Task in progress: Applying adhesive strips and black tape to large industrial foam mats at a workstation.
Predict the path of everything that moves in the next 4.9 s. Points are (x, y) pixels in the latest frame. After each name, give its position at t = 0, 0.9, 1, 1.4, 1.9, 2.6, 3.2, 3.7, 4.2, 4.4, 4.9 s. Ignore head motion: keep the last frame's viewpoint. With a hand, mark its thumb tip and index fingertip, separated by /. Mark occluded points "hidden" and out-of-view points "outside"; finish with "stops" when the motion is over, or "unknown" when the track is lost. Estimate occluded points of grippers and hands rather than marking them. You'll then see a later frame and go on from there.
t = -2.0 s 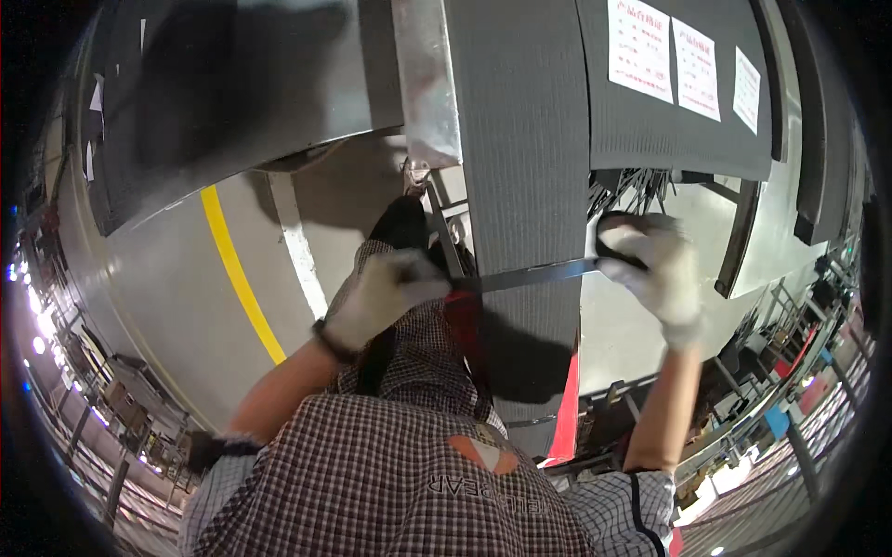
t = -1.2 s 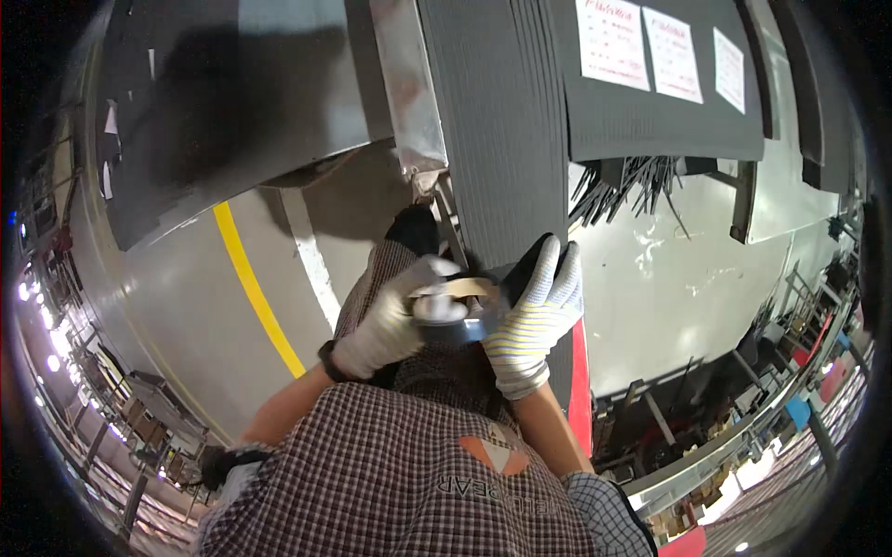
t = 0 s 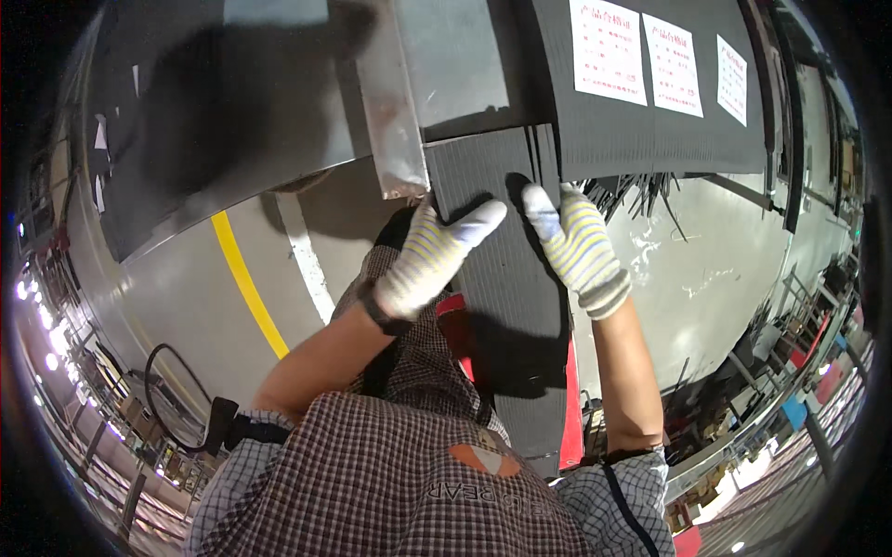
black tape roll: hidden (593, 248) (589, 250) (585, 261) (461, 344) (570, 258) (584, 333) (579, 372) (525, 385) (461, 404) (441, 216)
bundle of dark foam strips: (509, 285) (524, 341) (530, 335) (516, 309) (513, 302) (515, 357) (495, 340) (508, 334) (425, 176) (350, 113) (175, 20)
long metal bar: (392, 91) (392, 91) (392, 91) (392, 91) (392, 91) (392, 91) outside outside stops
left hand: (499, 242)/(493, 212) (456, 300)/(455, 289) (461, 282)/(469, 266) (521, 233)/(534, 221) (438, 353)/(449, 322) (550, 266)/(547, 219) (517, 108)/(432, 7) (475, 295)/(474, 247) (413, 347)/(445, 329) (382, 341)/(406, 319) (276, 207)/(305, 180)
right hand: (532, 221)/(558, 214) (578, 276)/(586, 253) (565, 268)/(579, 241) (474, 326)/(562, 282) (473, 331)/(562, 275) (563, 260)/(567, 255) (575, 329)/(572, 331) (529, 403)/(556, 371) (462, 426)/(517, 383) (380, 396)/(441, 355) (333, 256)/(401, 187)

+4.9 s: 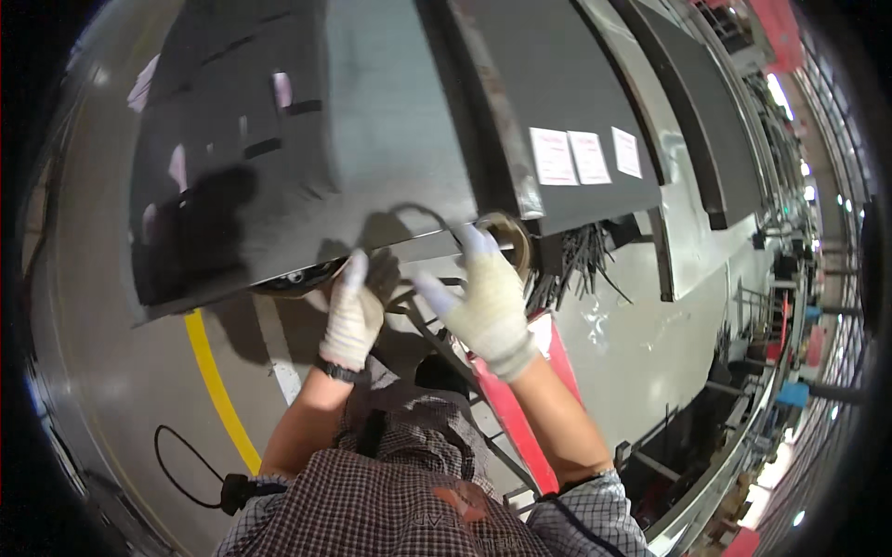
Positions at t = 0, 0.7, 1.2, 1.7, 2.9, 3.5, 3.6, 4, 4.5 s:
black tape roll: (502, 246) (581, 390) (592, 139) (624, 228) (455, 329) (629, 259) (590, 270) (597, 247) (617, 246)
bundle of dark foam strips: (527, 97) (527, 97) (548, 120) (566, 188) (517, 134) (522, 175) (524, 181) (543, 186) (562, 221)
left hand: (370, 260)/(382, 247) (525, 221)/(495, 208) (535, 246)/(514, 235) (577, 378)/(562, 366) (480, 314)/(486, 314) (558, 308)/(545, 287) (564, 313)/(545, 291) (556, 273)/(537, 256) (573, 296)/(548, 279)
right hand: (433, 281)/(471, 239) (583, 382)/(586, 390) (566, 161)/(564, 142) (614, 259)/(611, 238) (535, 302)/(560, 260) (602, 277)/(603, 275) (586, 280)/(586, 280) (587, 263)/(586, 269) (601, 278)/(600, 271)

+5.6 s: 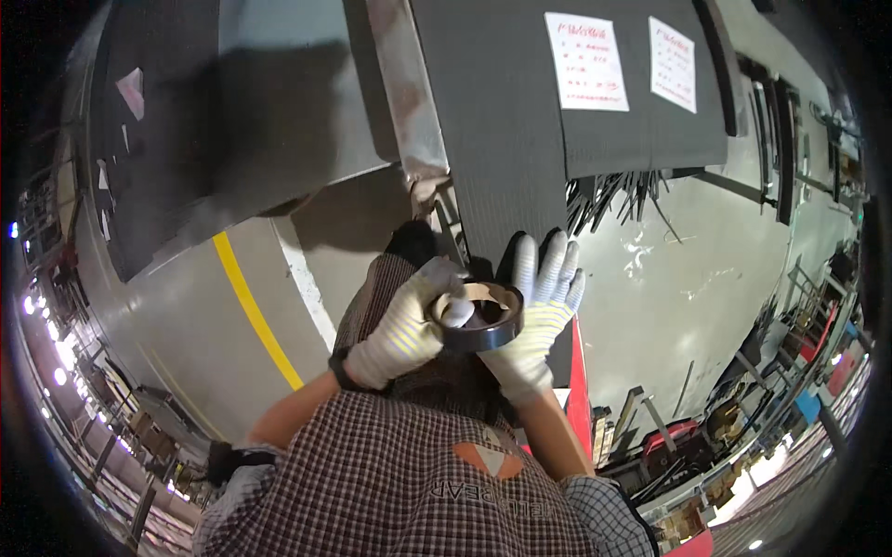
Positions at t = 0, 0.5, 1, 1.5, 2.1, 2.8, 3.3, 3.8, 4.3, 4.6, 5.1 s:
black tape roll: (477, 316) (584, 237) (592, 263) (523, 345) (616, 252) (410, 307) (515, 318) (576, 239) (578, 197) (600, 237) (632, 262)
bundle of dark foam strips: (507, 174) (505, 192) (503, 192) (505, 187) (510, 179) (502, 206) (499, 196) (501, 212) (521, 278) (525, 334) (526, 332)
left hand: (453, 318)/(453, 290) (524, 313)/(500, 265) (514, 286)/(494, 239) (459, 389)/(447, 385) (512, 238)/(513, 227) (408, 289)/(430, 272) (444, 256)/(487, 265) (526, 318)/(491, 260) (504, 230)/(500, 197) (489, 255)/(473, 232) (449, 336)/(430, 331)
right hand: (488, 300)/(551, 232) (568, 248)/(566, 245) (548, 260)/(581, 276) (514, 394)/(516, 365) (498, 316)/(580, 256) (479, 308)/(555, 254) (484, 361)/(488, 311) (564, 248)/(567, 244) (537, 213)/(556, 217) (548, 262)/(579, 228) (607, 300)/(629, 279)

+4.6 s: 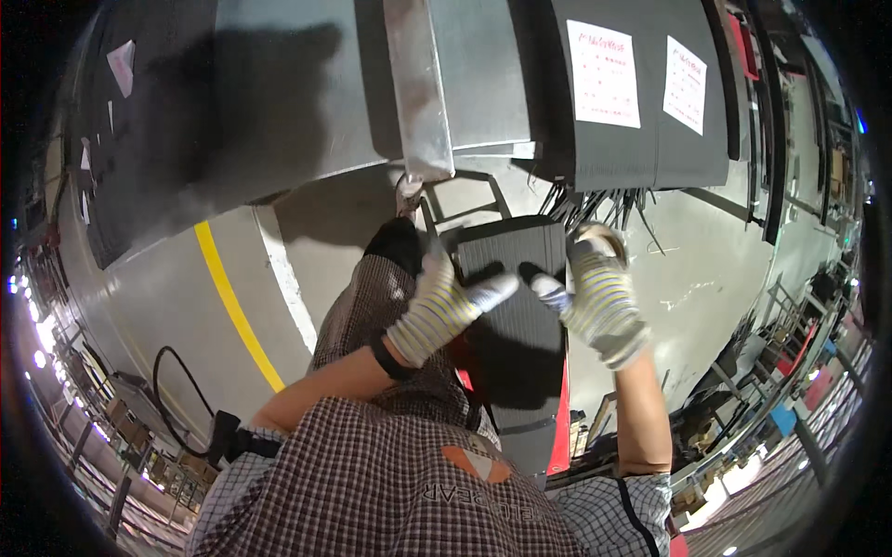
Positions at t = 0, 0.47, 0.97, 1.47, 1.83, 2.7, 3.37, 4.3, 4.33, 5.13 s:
black tape roll: (599, 248) (630, 275) (581, 254) (410, 317) (502, 317) (583, 391) (377, 372) (562, 371) (552, 352) (785, 189)
bundle of dark foam strips: (519, 341) (519, 340) (515, 293) (514, 295) (557, 311) (495, 380) (260, 45) hidden hidden outside
bundle of dark foam strips: (606, 77) (606, 77) (606, 77) (606, 77) (606, 77) (606, 77) (606, 77) (606, 77) (606, 77) outside
long metal bar: (418, 84) (418, 84) (418, 84) (418, 84) (418, 84) (418, 84) (418, 84) outside outside outside
left hand: (485, 260)/(469, 235) (441, 341)/(421, 334) (491, 233)/(503, 222) (389, 301)/(412, 286) (550, 235)/(552, 207) (432, 317)/(448, 272) (356, 303)/(378, 270) (483, 88)/(449, 12) (488, 71)/(453, 4) (550, 127)/(531, 109)
right hand: (547, 270)/(577, 237) (603, 312)/(625, 291) (473, 328)/(571, 280) (472, 317)/(562, 267) (457, 358)/(477, 331) (519, 431)/(552, 370) (367, 354)/(407, 309) (557, 347)/(557, 350) (553, 350)/(555, 350) (695, 185)/(703, 178)

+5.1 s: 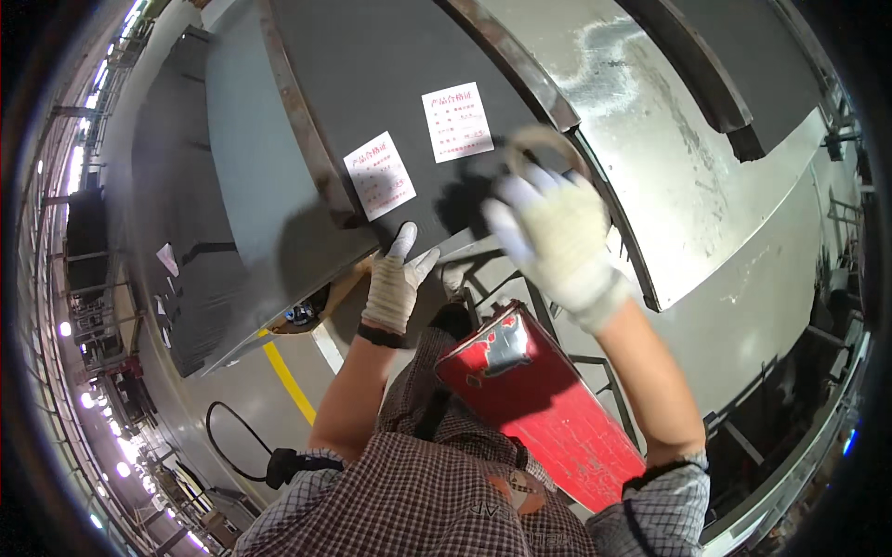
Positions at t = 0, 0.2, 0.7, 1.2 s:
black tape roll: (544, 160) (455, 102) (481, 108) (505, 402)
bundle of dark foam strips: (355, 118) (368, 138) (439, 244) (424, 244)
left hand: (407, 235)/(409, 222) (419, 248)/(421, 233) (507, 396)/(506, 386) (442, 422)/(436, 421)
right hand: (501, 220)/(511, 207) (435, 155)/(431, 145) (460, 161)/(453, 142) (511, 424)/(495, 395)

